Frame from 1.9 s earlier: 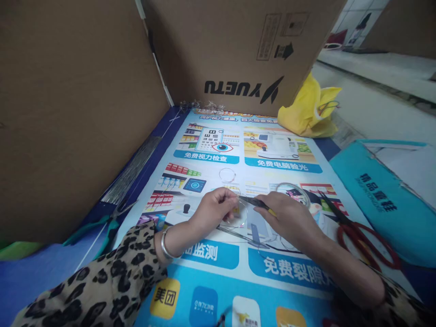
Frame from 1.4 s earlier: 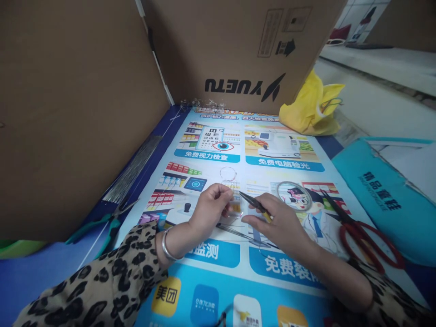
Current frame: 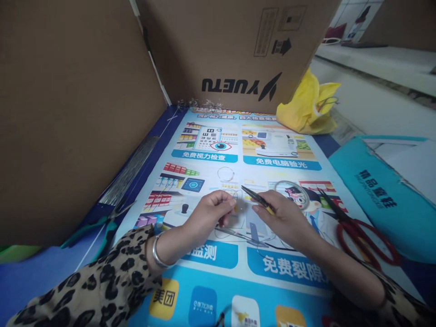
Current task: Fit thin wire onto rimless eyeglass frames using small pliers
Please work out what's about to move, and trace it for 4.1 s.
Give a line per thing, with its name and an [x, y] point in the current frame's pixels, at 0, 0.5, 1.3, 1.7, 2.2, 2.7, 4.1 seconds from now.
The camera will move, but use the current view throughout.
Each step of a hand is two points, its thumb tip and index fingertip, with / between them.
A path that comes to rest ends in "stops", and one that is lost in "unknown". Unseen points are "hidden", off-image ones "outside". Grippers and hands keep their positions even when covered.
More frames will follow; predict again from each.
small yellow-handled pliers: [258, 199] [256, 201] [254, 205] [255, 204] [254, 207] [252, 206] [247, 207]
thin wire loop: [234, 213] [231, 216] [226, 208] [226, 210] stops
left hand: [237, 200]/[232, 208] [233, 200]/[230, 208] [228, 195]/[228, 198] [230, 193]/[230, 200] [234, 200]/[229, 203] [232, 199]/[226, 201] [233, 198]/[222, 198]
right hand: [256, 205]/[253, 203] [255, 207]/[253, 208] [251, 210]/[254, 217] [251, 209]/[250, 214] [250, 211]/[250, 216] [249, 210]/[249, 214] [252, 211]/[252, 209]

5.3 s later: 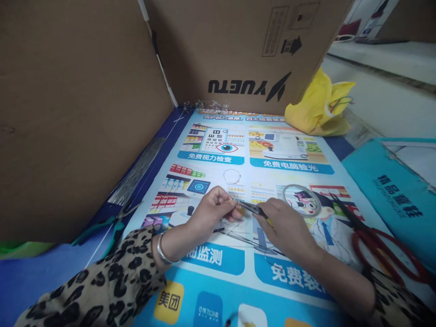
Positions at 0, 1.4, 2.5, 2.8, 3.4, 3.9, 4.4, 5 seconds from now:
thin wire loop: [234, 211] [236, 213] [234, 212] [235, 211] [237, 211] [237, 211] [244, 218] [238, 216]
left hand: [239, 199]/[229, 201] [236, 198]/[234, 203] [235, 198]/[230, 208] [231, 189]/[238, 205] [225, 188]/[235, 196] [224, 187]/[233, 194] [244, 205]/[241, 202] [240, 203]/[235, 203]

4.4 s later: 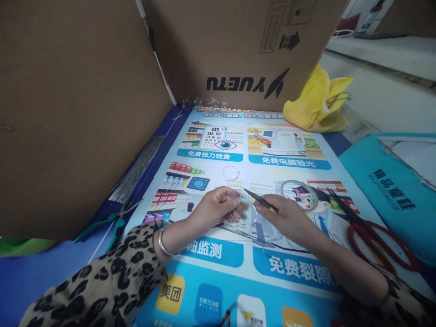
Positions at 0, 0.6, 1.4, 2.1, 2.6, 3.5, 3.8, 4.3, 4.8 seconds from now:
small yellow-handled pliers: [261, 201] [254, 201] [256, 198] [299, 198] [314, 221] [301, 215] [279, 195] [259, 197] [259, 196]
thin wire loop: [243, 213] [237, 211] [241, 213] [233, 207] [231, 206] [233, 207] [238, 211] [246, 226] [248, 226]
left hand: [242, 200]/[239, 198] [239, 199]/[234, 199] [245, 205]/[240, 209] [233, 191]/[229, 200] [234, 194]/[229, 202] [234, 194]/[233, 197] [242, 201]/[240, 193] [253, 216]/[253, 227] [249, 218]/[248, 220]
right hand: [257, 203]/[259, 212] [250, 208]/[248, 206] [249, 206]/[251, 210] [300, 209]/[299, 207] [320, 229]/[320, 229] [317, 229]/[304, 218] [274, 210]/[270, 206] [251, 214]/[252, 210] [249, 213]/[251, 210]

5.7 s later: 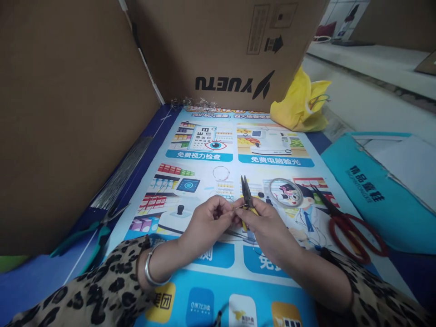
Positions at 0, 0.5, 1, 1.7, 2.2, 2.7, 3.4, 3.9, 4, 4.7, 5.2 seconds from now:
small yellow-handled pliers: [247, 196] [250, 197] [251, 198] [245, 201] [253, 194] [251, 205] [260, 217] [257, 203] [257, 202] [252, 204] [250, 209]
thin wire loop: [234, 220] [236, 220] [231, 215] [230, 209] [229, 207] [231, 211] [229, 209] [229, 207] [229, 210] [229, 209] [230, 213]
left hand: [236, 212]/[230, 215] [239, 212]/[234, 214] [231, 203]/[227, 210] [229, 200]/[227, 204] [226, 197]/[225, 201] [236, 209]/[233, 207] [229, 232]/[238, 228] [229, 223]/[230, 224] [230, 213]/[232, 212] [235, 231]/[236, 232] [236, 233]/[237, 233]
right hand: [237, 208]/[235, 207] [240, 206]/[238, 205] [240, 205]/[241, 207] [236, 208]/[238, 213] [242, 204]/[242, 204] [251, 213]/[253, 218] [271, 224]/[269, 219] [258, 211]/[261, 214] [255, 209]/[259, 215] [254, 211]/[257, 216] [256, 220]/[255, 223]

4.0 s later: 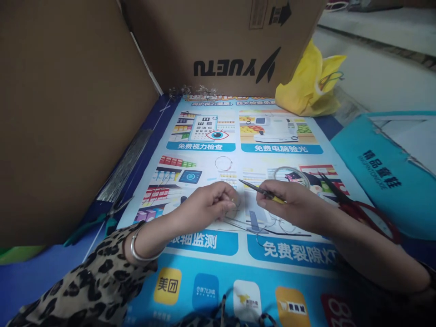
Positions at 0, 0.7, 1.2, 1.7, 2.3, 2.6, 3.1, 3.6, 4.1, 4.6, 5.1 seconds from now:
small yellow-handled pliers: [260, 191] [255, 194] [253, 199] [251, 206] [261, 199] [257, 182] [248, 157] [245, 161] [250, 152] [255, 148] [254, 150]
thin wire loop: [231, 200] [232, 199] [233, 203] [234, 200] [233, 198] [230, 191] [228, 178] [230, 177] [230, 177] stops
left hand: [233, 203]/[234, 202] [239, 220]/[240, 222] [239, 222]/[240, 222] [243, 223]/[240, 225] [238, 217]/[240, 220] [232, 183]/[230, 186] [232, 164]/[226, 166] [228, 169]/[226, 171] [227, 163]/[230, 166] [240, 160]/[233, 162] [239, 161]/[233, 163]
right hand: [259, 198]/[262, 204] [257, 200]/[261, 205] [260, 209]/[259, 212] [262, 221]/[261, 222] [269, 216]/[264, 214] [264, 199]/[257, 199] [246, 172]/[245, 172] [245, 174]/[242, 174] [243, 169]/[244, 167] [242, 165]/[246, 162] [241, 165]/[245, 162]

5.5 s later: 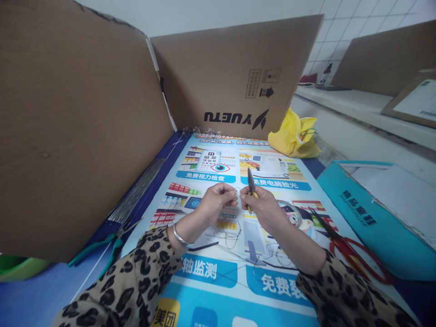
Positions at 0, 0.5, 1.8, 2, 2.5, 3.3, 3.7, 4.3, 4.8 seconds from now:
small yellow-handled pliers: [251, 183] [253, 183] [249, 200] stops
left hand: [239, 192]/[234, 193] [240, 193]/[234, 194] [229, 182]/[227, 189] [230, 184]/[229, 191] [232, 185]/[230, 192] stops
right hand: [241, 196]/[244, 194] [242, 194]/[245, 193] [254, 200]/[253, 196] stops

